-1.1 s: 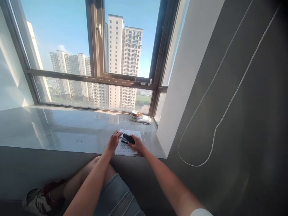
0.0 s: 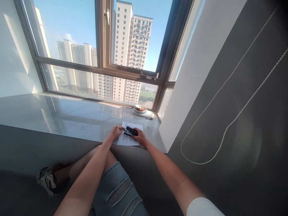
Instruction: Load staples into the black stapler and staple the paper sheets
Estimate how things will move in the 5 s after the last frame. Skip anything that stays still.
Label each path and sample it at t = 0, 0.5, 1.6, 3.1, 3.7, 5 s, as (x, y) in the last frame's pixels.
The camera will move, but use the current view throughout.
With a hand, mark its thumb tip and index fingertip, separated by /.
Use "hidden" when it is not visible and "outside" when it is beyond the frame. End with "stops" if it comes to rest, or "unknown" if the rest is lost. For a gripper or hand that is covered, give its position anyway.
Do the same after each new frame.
black stapler with orange button: (131, 131) (131, 132) (138, 137) (126, 132) stops
left hand: (123, 130)/(125, 129) (124, 131)/(126, 130) (121, 132)/(123, 130) (107, 129)/(110, 124) (119, 133)/(123, 129) unknown
right hand: (132, 136)/(131, 130) (132, 136)/(131, 130) (139, 142)/(139, 136) (117, 125)/(117, 122) (129, 125)/(128, 123) (126, 127)/(134, 138)

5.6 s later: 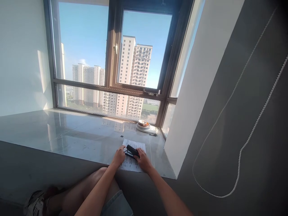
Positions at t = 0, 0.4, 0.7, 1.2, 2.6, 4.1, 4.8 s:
small strip of staples: hidden hidden hidden hidden (131, 150) (135, 151) (152, 147)
left hand: (123, 152)/(126, 147) (123, 152)/(126, 147) (123, 151)/(126, 147) (123, 146)/(126, 148) (131, 149)/(129, 148) (133, 151)/(132, 151) (124, 135)/(126, 135)
right hand: (135, 156)/(134, 150) (138, 153)/(136, 148) (142, 148)/(138, 149) (142, 148)/(139, 150) (142, 158)/(133, 152) (140, 154)/(137, 152) (153, 147)/(152, 146)

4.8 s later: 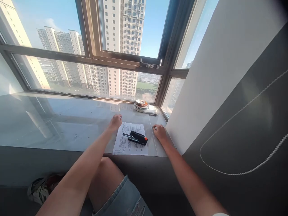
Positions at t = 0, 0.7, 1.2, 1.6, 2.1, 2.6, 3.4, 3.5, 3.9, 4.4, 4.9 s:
black stapler with orange button: (138, 138) (138, 138) (137, 137) (136, 136) (135, 135) (136, 136) (136, 135) (137, 135) (146, 130) stops
small strip of staples: (120, 116) (117, 119) (124, 128) (124, 131) (128, 133) (129, 135) hidden hidden hidden hidden hidden
left hand: (121, 119)/(123, 118) (117, 121)/(118, 121) (124, 128)/(126, 128) (124, 131)/(126, 129) (128, 135)/(130, 134) (129, 136)/(130, 134) (136, 142)/(133, 130) (134, 140)/(132, 130) (118, 137)/(115, 136) (114, 133)/(116, 134) (113, 133)/(115, 136)
right hand: (154, 128)/(153, 127) (154, 128)/(153, 127) (142, 136)/(141, 135) (139, 139)/(138, 134) (140, 139)/(139, 134) (140, 139)/(139, 135) (140, 139)/(139, 134) (139, 139)/(139, 134) (150, 132)/(148, 128) stops

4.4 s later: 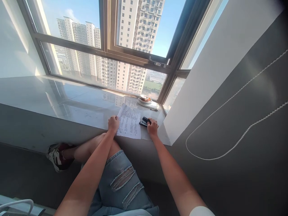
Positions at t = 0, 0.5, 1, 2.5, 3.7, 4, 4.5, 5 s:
left hand: (117, 117)/(118, 119) (116, 117)/(118, 120) (116, 118)/(118, 120) (120, 120)/(121, 122) (126, 119)/(126, 123) (123, 116)/(125, 123) (121, 116)/(124, 121) (120, 117)/(123, 121)
right hand: (149, 122)/(147, 119) (149, 122)/(147, 119) (148, 122)/(146, 120) (139, 124)/(137, 120) (142, 124)/(141, 116) (149, 121)/(150, 115) (147, 122)/(146, 117) (120, 112)/(119, 109)

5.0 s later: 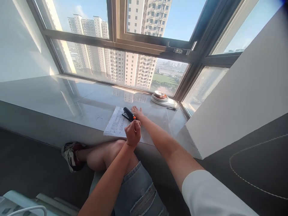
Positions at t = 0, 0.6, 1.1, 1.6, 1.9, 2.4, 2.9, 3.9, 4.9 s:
black stapler with orange button: (129, 115) (129, 115) (153, 123) stops
left hand: (137, 122)/(140, 127) (141, 121)/(142, 128) (143, 128)/(144, 129) (143, 127)/(144, 128) (143, 126)/(144, 126) (145, 119)/(144, 118) (136, 114)/(143, 114) (134, 115)/(139, 115) (133, 116)/(138, 114)
right hand: (133, 111)/(131, 108) (150, 118)/(144, 114) (156, 124)/(156, 120) (162, 132)/(160, 124) (165, 130)/(161, 124) (160, 130)/(161, 123) (160, 130)/(161, 121) (161, 131)/(163, 120) (159, 129)/(163, 119)

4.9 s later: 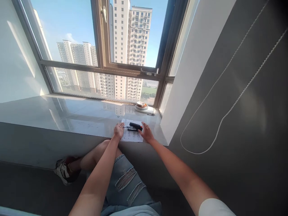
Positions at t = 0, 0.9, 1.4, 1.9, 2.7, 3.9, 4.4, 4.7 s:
small strip of staples: (118, 116) (118, 116) (118, 116) (118, 116) (118, 116) (118, 119) (119, 118) (125, 117)
small strip of staples: (123, 127) (125, 126) (125, 122) (130, 126) (147, 123) stops
left hand: (118, 122)/(123, 121) (123, 123)/(125, 121) (125, 122)/(124, 121) (132, 126)/(130, 124) (122, 123)/(126, 125) (117, 120)/(119, 120) (119, 120)/(119, 122) (126, 118)/(126, 118)
right hand: (139, 129)/(141, 122) (133, 131)/(129, 129) (132, 127)/(135, 125) (133, 127)/(132, 126) (149, 124)/(148, 125) (151, 125)/(150, 122) (138, 125)/(138, 123) (134, 131)/(133, 123)

